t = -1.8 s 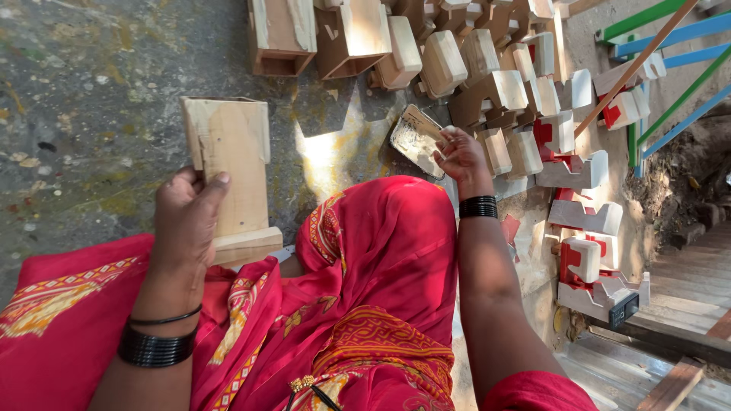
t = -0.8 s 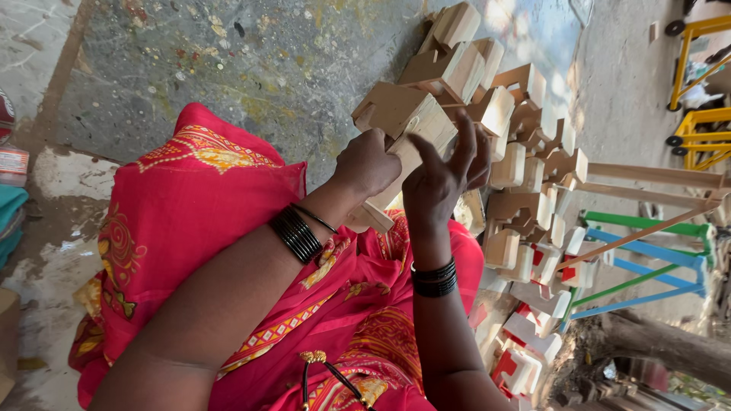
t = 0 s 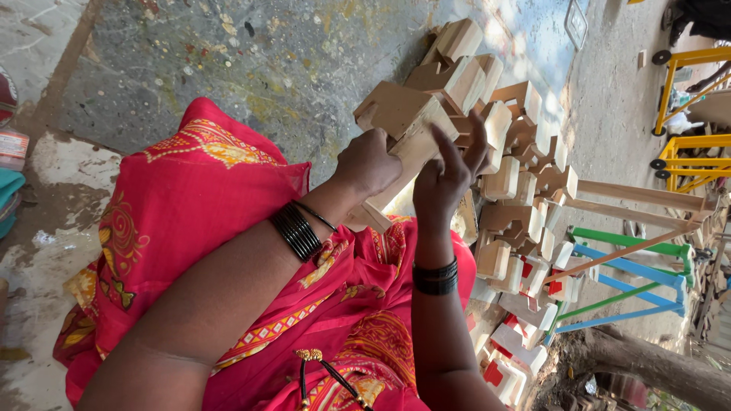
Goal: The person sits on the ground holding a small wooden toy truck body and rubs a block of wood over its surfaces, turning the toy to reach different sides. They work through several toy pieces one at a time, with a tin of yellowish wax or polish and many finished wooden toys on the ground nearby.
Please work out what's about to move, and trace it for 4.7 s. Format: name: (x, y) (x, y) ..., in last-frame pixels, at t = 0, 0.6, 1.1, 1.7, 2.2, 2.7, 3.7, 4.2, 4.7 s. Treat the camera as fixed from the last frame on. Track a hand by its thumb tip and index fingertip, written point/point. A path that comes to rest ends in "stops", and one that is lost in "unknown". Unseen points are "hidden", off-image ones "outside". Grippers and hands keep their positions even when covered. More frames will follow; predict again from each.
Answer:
right hand: (436, 169)/(426, 126) (431, 168)/(409, 134) (444, 155)/(409, 125) (444, 157)/(420, 112) (433, 159)/(405, 130) (439, 158)/(423, 113) (446, 152)/(438, 112) (452, 143)/(436, 97) (451, 149)/(431, 105)

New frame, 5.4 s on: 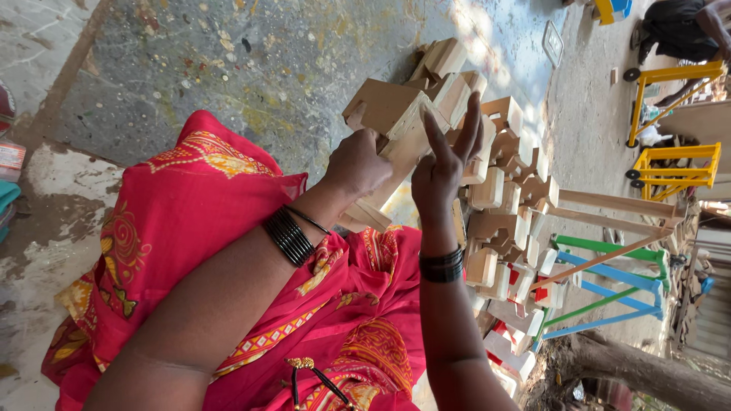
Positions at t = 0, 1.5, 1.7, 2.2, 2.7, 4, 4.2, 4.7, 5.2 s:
unpainted wooden toy truck: (395, 148) (381, 137) (378, 136) (376, 137) (373, 125) (349, 99) (348, 100) (355, 108) (373, 133)
left hand: (384, 162)/(379, 150) (366, 130)/(375, 124) (364, 130)/(373, 125) (365, 133)/(373, 126) (360, 131)/(366, 115) (343, 104)/(342, 91) (344, 105)/(344, 91) (353, 110)/(352, 103) (372, 139)/(372, 129)
right hand: (436, 158)/(422, 114) (432, 177)/(418, 132) (446, 185)/(420, 147) (432, 186)/(426, 146) (441, 221)/(457, 193) (371, 222)/(391, 176) (359, 226)/(352, 189) (411, 207)/(423, 165) (434, 126)/(408, 84)

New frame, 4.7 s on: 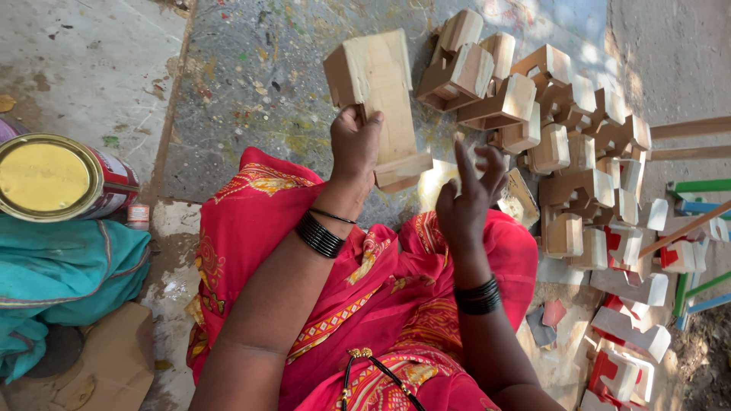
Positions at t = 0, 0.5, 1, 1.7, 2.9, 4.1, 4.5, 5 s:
unpainted wooden toy truck: (383, 108) (405, 126) (410, 130) (410, 130) (415, 131) (395, 127) (414, 144) (363, 135)
left hand: (381, 111)/(380, 105) (404, 132)/(403, 123) (409, 136)/(407, 130) (412, 134)/(410, 127) (416, 137)/(406, 126) (393, 127)/(393, 118) (408, 144)/(412, 133) (357, 142)/(358, 126)
right hand: (456, 186)/(456, 141) (456, 101)/(417, 70) (468, 108)/(437, 63) (451, 122)/(407, 114) (451, 106)/(408, 93) (499, 162)/(528, 127) (497, 171)/(522, 135) (523, 228)/(513, 204)

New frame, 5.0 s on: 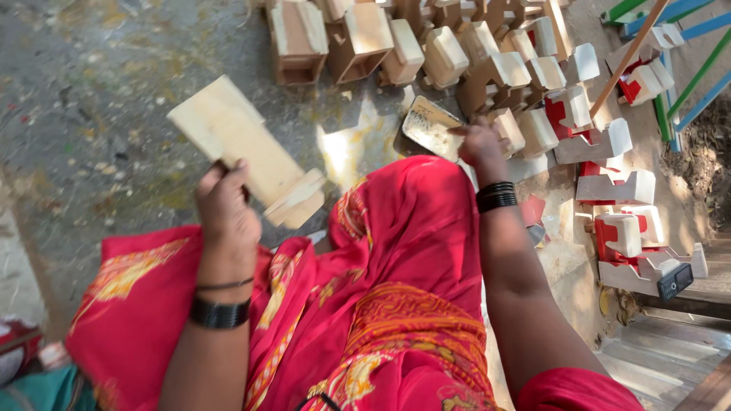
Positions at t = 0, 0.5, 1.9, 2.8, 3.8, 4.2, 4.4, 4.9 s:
unpainted wooden toy truck: (248, 152) (240, 158) (246, 126) stops
left hand: (244, 163)/(240, 145) (235, 170)/(232, 155) (252, 135)/(246, 123) (252, 133)/(249, 124) (255, 130)/(252, 120) stops
right hand: (467, 147)/(448, 128) (444, 149)/(422, 143) (355, 174)/(330, 142) (358, 167)/(335, 139) (343, 182)/(319, 158) (329, 200)/(295, 178) (334, 196)/(304, 165) (343, 200)/(306, 178)

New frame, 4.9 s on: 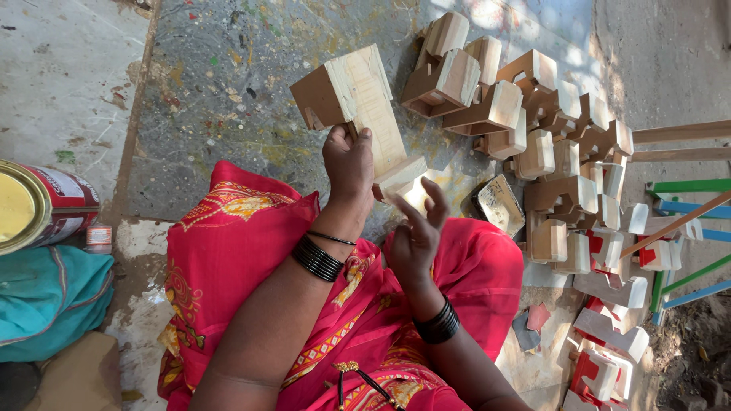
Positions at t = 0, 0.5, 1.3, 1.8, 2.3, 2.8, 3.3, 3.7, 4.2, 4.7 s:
unpainted wooden toy truck: (363, 121) (364, 123) (364, 120) (364, 118) (363, 120) (359, 119) (376, 118) (390, 125) (395, 142) (393, 145)
left hand: (367, 128)/(365, 116) (366, 130)/(365, 118) (366, 127)/(365, 117) (368, 127)/(367, 115) (368, 127)/(366, 113) (367, 127)/(367, 116) (379, 129)/(378, 119) (390, 137)/(389, 130) (394, 150)/(394, 146) (395, 149)/(395, 145)
right hand: (408, 228)/(394, 194) (408, 221)/(407, 185) (427, 214)/(427, 176) (425, 209)/(432, 169) (419, 211)/(412, 183) (421, 209)/(408, 182) (478, 175)/(509, 132) (463, 178)/(481, 137) (421, 159)/(398, 123) (431, 152)/(398, 127)

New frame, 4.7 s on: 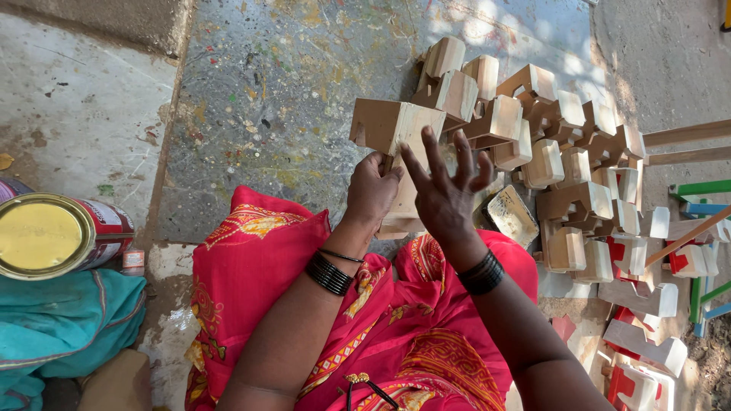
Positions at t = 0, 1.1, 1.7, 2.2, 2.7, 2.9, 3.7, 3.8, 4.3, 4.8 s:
unpainted wooden toy truck: (400, 162) (402, 160) (409, 162) (409, 146) (424, 152) (422, 154) (453, 165) (446, 164) (400, 164) (392, 165)
left hand: (402, 166)/(402, 163) (402, 172)/(402, 166) (404, 174)/(403, 162) (408, 181)/(409, 170) (408, 189)/(419, 184) (413, 185)/(420, 182) (438, 185)/(421, 154) (436, 186)/(419, 157) (419, 174)/(397, 152) (412, 171)/(375, 145)
right hand: (436, 167)/(403, 145) (435, 169)/(405, 151) (431, 185)/(450, 149) (526, 163)/(551, 133) (477, 133)/(523, 91) (483, 139)/(534, 93) (516, 186)/(555, 152) (506, 189)/(536, 156) (447, 193)/(460, 173) (437, 198)/(451, 181)

